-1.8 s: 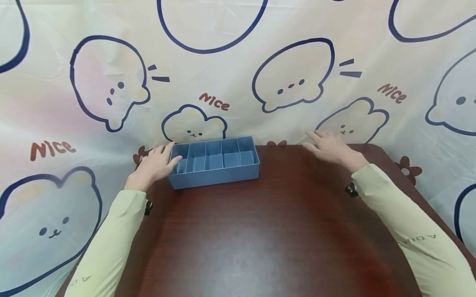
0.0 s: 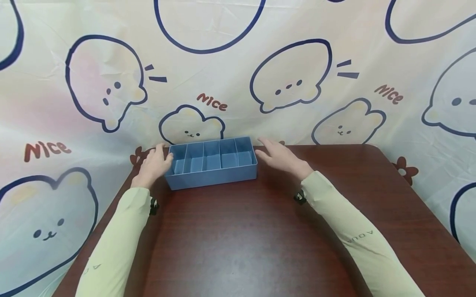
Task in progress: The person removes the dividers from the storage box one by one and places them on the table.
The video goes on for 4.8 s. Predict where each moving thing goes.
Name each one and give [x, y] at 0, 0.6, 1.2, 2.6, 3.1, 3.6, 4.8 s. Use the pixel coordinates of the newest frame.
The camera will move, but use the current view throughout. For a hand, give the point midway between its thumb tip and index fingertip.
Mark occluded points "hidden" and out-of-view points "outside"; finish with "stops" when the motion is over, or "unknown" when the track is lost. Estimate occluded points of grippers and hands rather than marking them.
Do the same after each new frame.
blue storage box: [211, 163] [211, 163] [211, 163] [210, 163] [213, 164] [215, 165] [222, 166]
blue plastic divider: [237, 153] [237, 153] [237, 154] [236, 154] [238, 155] [241, 155] [248, 157]
left hand: [163, 149] [165, 147] [166, 148] [163, 154] [164, 156] [167, 157] [173, 159]
right hand: [252, 145] [246, 148] [241, 149] [246, 152] [249, 153] [252, 154] [258, 157]

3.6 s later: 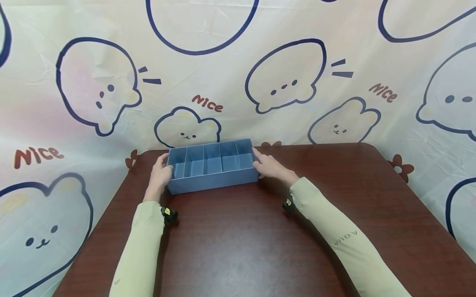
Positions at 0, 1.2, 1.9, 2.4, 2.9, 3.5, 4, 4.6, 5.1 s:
blue storage box: [212, 167] [218, 168] [222, 168] [226, 168] [230, 168] [235, 168] [238, 168] [243, 168] [246, 168]
blue plastic divider: [238, 156] [244, 158] [248, 158] [251, 158] [255, 159] [260, 159] [263, 159] [268, 159] [271, 159]
left hand: [162, 159] [168, 161] [173, 161] [176, 160] unknown
right hand: [248, 155] [255, 157] [259, 158] [262, 158] [267, 159] [272, 159] [275, 160] [280, 160] [284, 161]

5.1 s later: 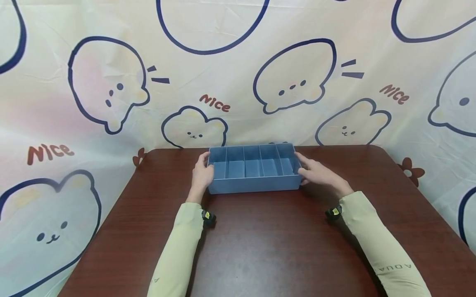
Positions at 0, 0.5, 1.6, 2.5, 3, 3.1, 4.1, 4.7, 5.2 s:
blue storage box: [253, 168] [256, 168] [263, 168] stops
blue plastic divider: [278, 160] [282, 160] [288, 160] stops
left hand: [205, 158] [209, 158] [215, 157] stops
right hand: [291, 162] [295, 162] [301, 162] [303, 162] [304, 160] [306, 158] [299, 142] [291, 144] [288, 147]

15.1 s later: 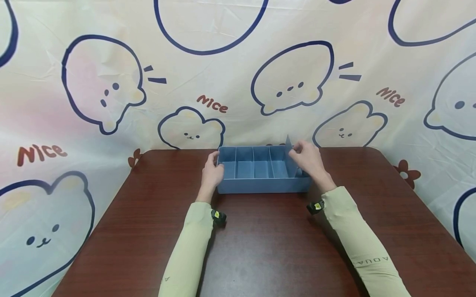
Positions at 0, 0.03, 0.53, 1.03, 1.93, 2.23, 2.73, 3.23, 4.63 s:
blue plastic divider: [292, 156] [292, 156] [292, 155] [292, 155] [295, 153] [296, 152] [298, 150] [299, 148] [301, 146]
right hand: [288, 150] [288, 150] [288, 150] [289, 150] [292, 146] [294, 145] [296, 143] [298, 142] [301, 138]

